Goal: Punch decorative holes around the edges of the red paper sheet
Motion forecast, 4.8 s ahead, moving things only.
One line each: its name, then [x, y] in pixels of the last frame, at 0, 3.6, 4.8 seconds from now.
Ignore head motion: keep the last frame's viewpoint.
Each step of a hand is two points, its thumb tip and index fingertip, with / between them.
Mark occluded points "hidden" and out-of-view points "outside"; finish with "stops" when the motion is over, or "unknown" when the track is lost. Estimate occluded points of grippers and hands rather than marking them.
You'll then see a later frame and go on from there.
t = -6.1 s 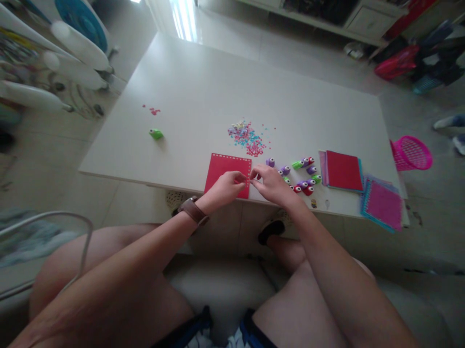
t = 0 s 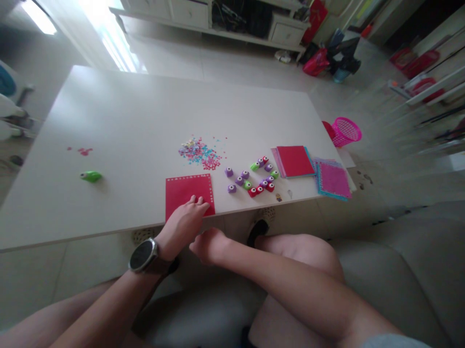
right hand: [199, 253]/[197, 250] [222, 231]/[218, 233] [249, 195]/[247, 192]

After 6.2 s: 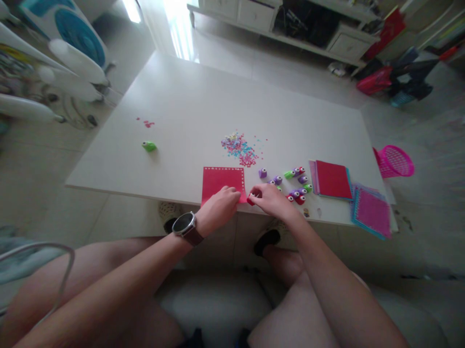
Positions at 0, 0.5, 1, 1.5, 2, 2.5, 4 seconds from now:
left hand: [235, 202]/[236, 208] [234, 203]/[236, 208] [234, 202]/[236, 207] [234, 203]/[236, 207] [233, 202]/[237, 204] [231, 202]/[236, 203] [227, 209]/[245, 197]

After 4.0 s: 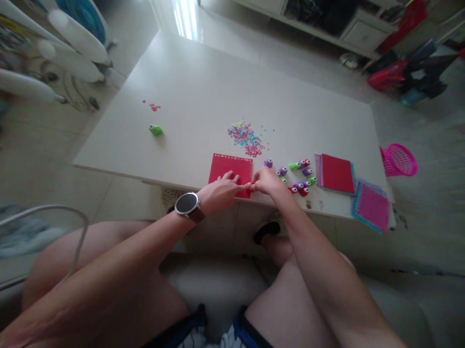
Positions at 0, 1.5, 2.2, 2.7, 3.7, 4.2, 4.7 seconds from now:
red craft punch: [250, 187] [254, 184] [253, 179] [256, 180] [263, 182] [263, 173] [263, 173]
purple craft punch: hidden hidden hidden hidden hidden [272, 178] [262, 186]
left hand: [231, 197]/[250, 186] [224, 187]/[234, 189] [223, 189]/[232, 191] [223, 190]/[232, 192] stops
right hand: [250, 188]/[252, 188] [258, 190]/[249, 191] [256, 185]/[248, 184] [258, 182]/[250, 174] [264, 183]/[259, 181] [284, 175]/[275, 174] [267, 187]/[262, 185]

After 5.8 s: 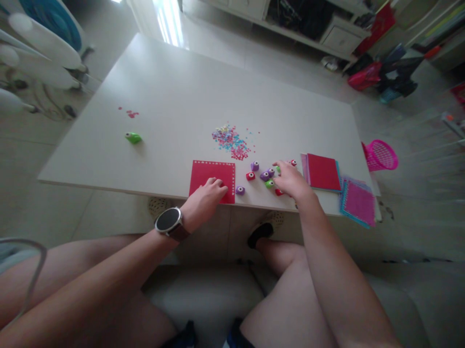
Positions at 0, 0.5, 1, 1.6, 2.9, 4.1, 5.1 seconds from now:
purple craft punch: [255, 166] [255, 166] [255, 166] [255, 166] [255, 166] [255, 169] [242, 188]
purple craft punch: [240, 190] [240, 190] [240, 190] [243, 189] [253, 181] stops
right hand: [278, 179]/[270, 168] [275, 176]/[266, 168] [263, 181]/[260, 180] [242, 190]/[236, 191] [265, 177]/[259, 173] [254, 169]/[249, 167] [240, 193]/[239, 189]

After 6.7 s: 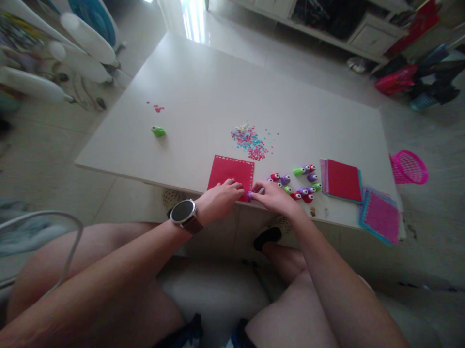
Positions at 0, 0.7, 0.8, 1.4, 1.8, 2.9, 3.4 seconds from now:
purple craft punch: [251, 195] [253, 192] [252, 192] [260, 190] [267, 187] [264, 185] hidden
left hand: [231, 203]/[244, 198] [229, 206]/[249, 196] [229, 206]/[249, 196] [231, 203]/[251, 188] [230, 201]/[245, 189] [230, 202]/[242, 191] [228, 202]/[242, 192]
right hand: [250, 195]/[251, 196] [250, 194]/[251, 193] [249, 195]/[251, 192] [258, 192]/[258, 188] [270, 189]/[263, 188] [266, 190]/[256, 184] [257, 194]/[253, 194]

